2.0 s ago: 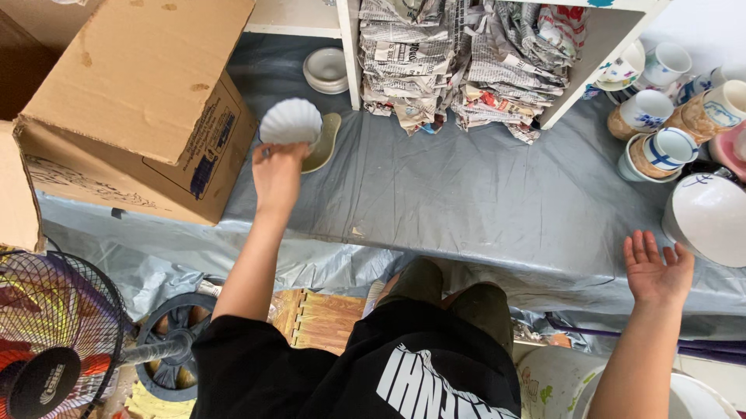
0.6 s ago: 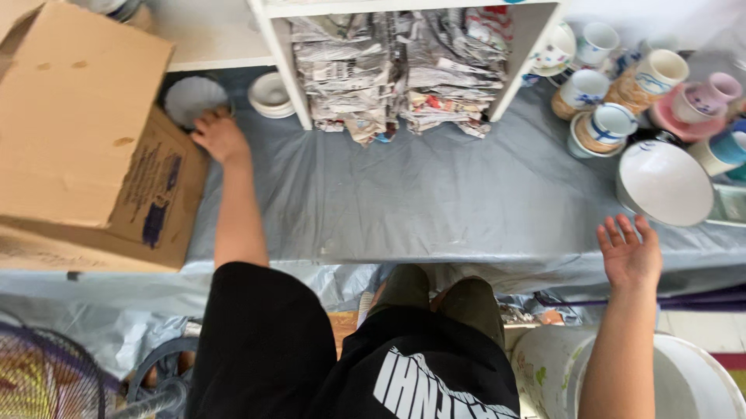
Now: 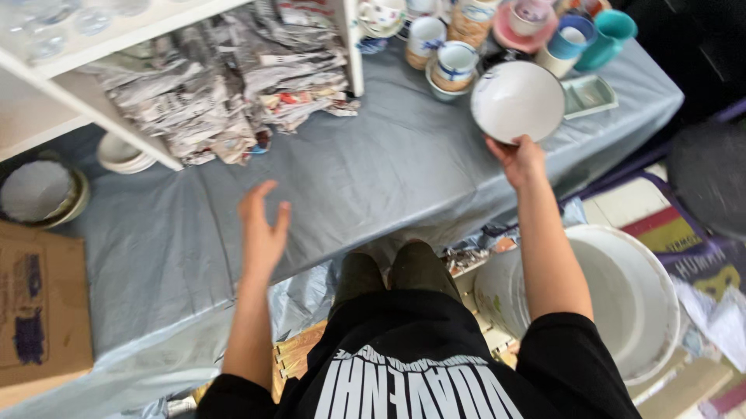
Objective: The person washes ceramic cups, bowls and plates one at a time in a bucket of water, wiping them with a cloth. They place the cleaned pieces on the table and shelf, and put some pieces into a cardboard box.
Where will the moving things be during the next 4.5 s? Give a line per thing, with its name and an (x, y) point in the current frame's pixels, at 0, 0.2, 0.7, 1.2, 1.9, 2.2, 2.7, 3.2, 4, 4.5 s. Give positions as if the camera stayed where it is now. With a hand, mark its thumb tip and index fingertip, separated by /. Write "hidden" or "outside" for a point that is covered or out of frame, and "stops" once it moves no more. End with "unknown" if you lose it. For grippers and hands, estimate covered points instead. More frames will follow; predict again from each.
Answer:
large white ceramic bowl: (518, 102) (527, 137) (612, 288) (541, 293) (588, 290) (571, 284) (536, 306) (546, 313) (552, 319) (545, 317)
dark red cloth: hidden hidden (553, 362) (553, 362) (553, 362) (553, 362) (563, 354) (537, 354) (556, 356) (554, 358)
left hand: (286, 205)/(272, 185) (379, 221)/(380, 207) (535, 276)/(545, 264) (526, 281)/(527, 243) (562, 269)/(557, 253) (543, 265)/(543, 259) (518, 283)/(525, 277) (526, 291)/(533, 285) (536, 296)/(548, 293) (528, 294)/(537, 291)
right hand: (513, 135)/(501, 126) (527, 175)/(517, 166) (647, 310)/(657, 297) (565, 297)/(566, 291) (616, 305)/(618, 298) (558, 326)/(584, 327) (560, 324)/(573, 322) (516, 317)/(519, 308) (560, 304)/(564, 298) (555, 314)/(558, 307)

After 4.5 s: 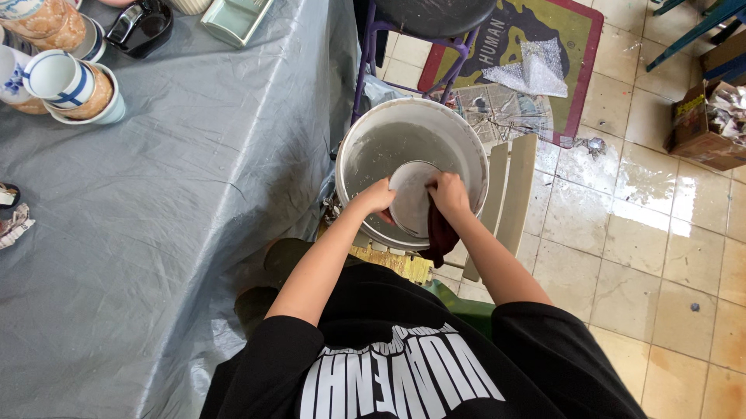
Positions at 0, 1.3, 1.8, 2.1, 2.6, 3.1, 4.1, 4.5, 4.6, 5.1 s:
dark red cloth: (439, 230) (431, 240) (427, 237) (429, 239) (426, 237) (425, 237) (425, 240) (423, 234) (424, 234) (426, 242)
left hand: (394, 192)/(401, 182) (391, 191)/(398, 177) (388, 191)/(396, 175) (385, 193)/(392, 177) (386, 193)/(393, 175) (387, 194)/(393, 174) (386, 195)/(390, 177) (382, 195)/(378, 185) (381, 195)/(380, 185) (387, 188)/(385, 183)
right hand: (424, 188)/(422, 181) (403, 193)/(401, 185) (402, 187)/(399, 180) (415, 200)/(415, 198) (409, 200)/(407, 196) (409, 199)/(408, 195) (408, 211)/(406, 206) (408, 193)/(410, 188) (409, 190)/(411, 185) (418, 198)/(416, 198)

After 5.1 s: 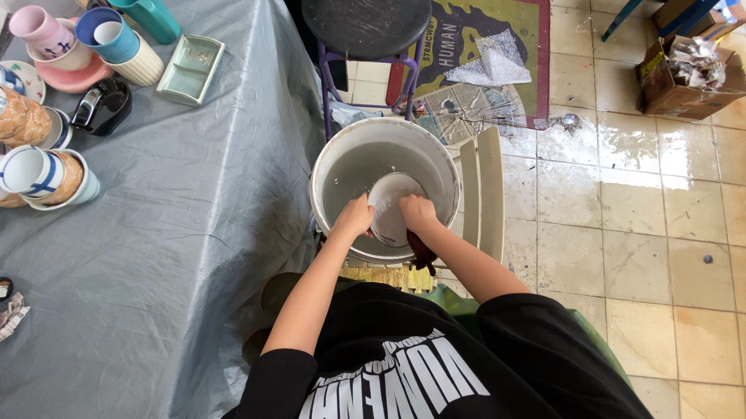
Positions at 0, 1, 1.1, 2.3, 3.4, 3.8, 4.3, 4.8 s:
large white ceramic bowl: (395, 208) (408, 154) (411, 153) (396, 166) (406, 189) (391, 170) (414, 186) (279, 201)
left hand: (370, 205)/(369, 201) (354, 166)/(373, 138) (356, 164)/(377, 141) (348, 182)/(359, 144) (353, 168)/(375, 169) (342, 168)/(355, 172) (358, 175)/(394, 179) (249, 240)/(266, 213)
right hand: (403, 208)/(402, 208) (439, 157)/(435, 127) (445, 154)/(442, 126) (422, 197)/(432, 144) (431, 166)/(427, 150) (445, 152)/(421, 147) (446, 156)/(461, 173) (319, 213)/(317, 179)

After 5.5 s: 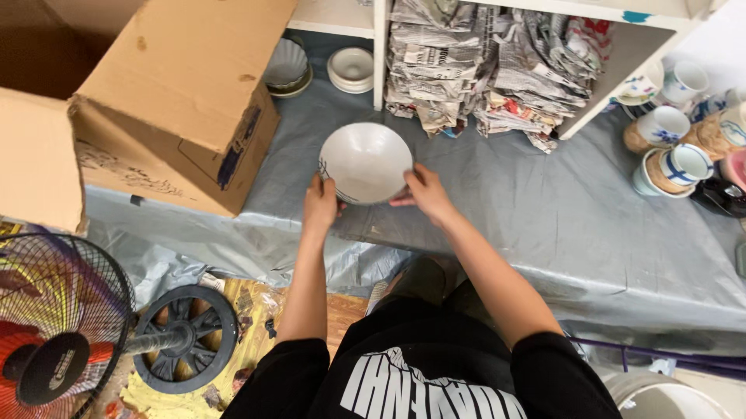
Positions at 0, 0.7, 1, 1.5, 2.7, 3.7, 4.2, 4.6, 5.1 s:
large white ceramic bowl: (366, 163) (362, 142) (372, 148) (385, 154) (384, 157) (347, 133) (315, 108) (315, 97) (304, 77)
small white scalloped bowl: (283, 62) (283, 62) (286, 63) (298, 70) (374, 136) (341, 121) (309, 98) (309, 85) (296, 66)
olive green spouted dish: (290, 80) (290, 80) (291, 80) (302, 88) (378, 153) (347, 137) (315, 113) (315, 101) (300, 82)
left hand: (331, 180)/(332, 176) (300, 108)/(292, 101) (289, 78)/(287, 80) (293, 90)/(306, 94) (348, 159)/(346, 145) (313, 163)/(300, 153) (309, 127)/(329, 139) (300, 115)/(307, 114) (295, 91)/(308, 89)
right hand: (406, 171)/(398, 170) (395, 156)/(389, 149) (408, 166)/(404, 158) (420, 172)/(415, 166) (411, 138)/(413, 131) (369, 146)/(368, 147) (330, 118)/(336, 122) (373, 161)/(365, 156) (480, 203)/(468, 193)

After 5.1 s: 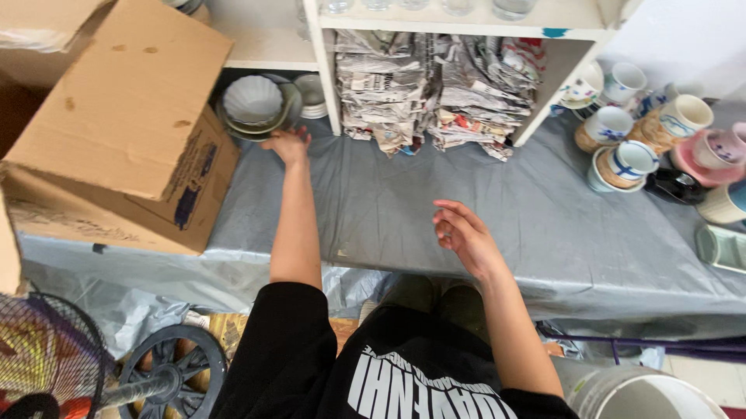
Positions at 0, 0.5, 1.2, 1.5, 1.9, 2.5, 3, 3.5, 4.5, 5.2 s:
white cup with blue stripes: (631, 161) (631, 161) (622, 156) (634, 149) (693, 299) outside outside outside outside outside
left hand: (259, 122)/(273, 119) (291, 114)/(288, 119) (446, 249)/(458, 236) (450, 256)/(462, 245) (512, 283)/(528, 273) outside outside outside (593, 394)/(575, 394) (591, 398)/(581, 394)
right hand: (449, 214)/(437, 205) (545, 260)/(564, 239) (575, 154)/(635, 137) (586, 147)/(643, 135) (608, 287)/(674, 283) outside (551, 417)/(582, 407) (552, 417)/(588, 402) (555, 407)/(595, 402) (561, 407)/(605, 409)

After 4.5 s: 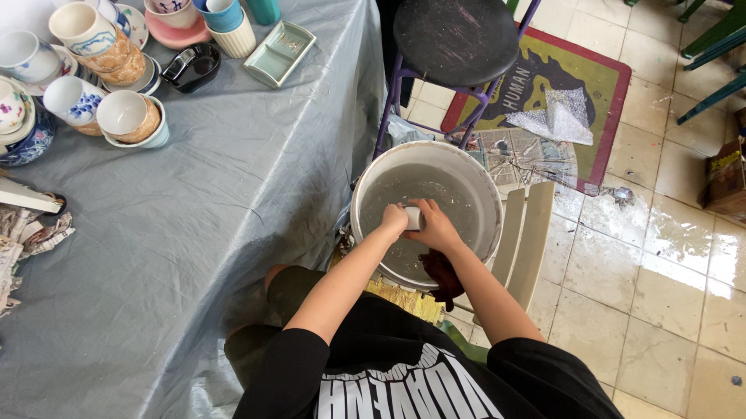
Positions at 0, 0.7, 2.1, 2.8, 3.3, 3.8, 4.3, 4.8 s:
white cup with blue stripes: (411, 218) (416, 212) (417, 216) (437, 210) (467, 203) (421, 208) (411, 218) (453, 231)
left hand: (407, 194)/(407, 204) (409, 198)/(408, 201) (411, 203)/(405, 204) (426, 193)/(435, 210) (439, 197)/(439, 197) (417, 184)/(413, 194) (416, 187)/(413, 200) (445, 190)/(442, 196)
right hand: (403, 236)/(408, 202) (403, 232)/(415, 196) (413, 237)/(414, 198) (425, 230)/(438, 190) (455, 206)/(480, 190) (467, 216)/(463, 200) (460, 217)/(465, 197) (448, 232)/(448, 202)

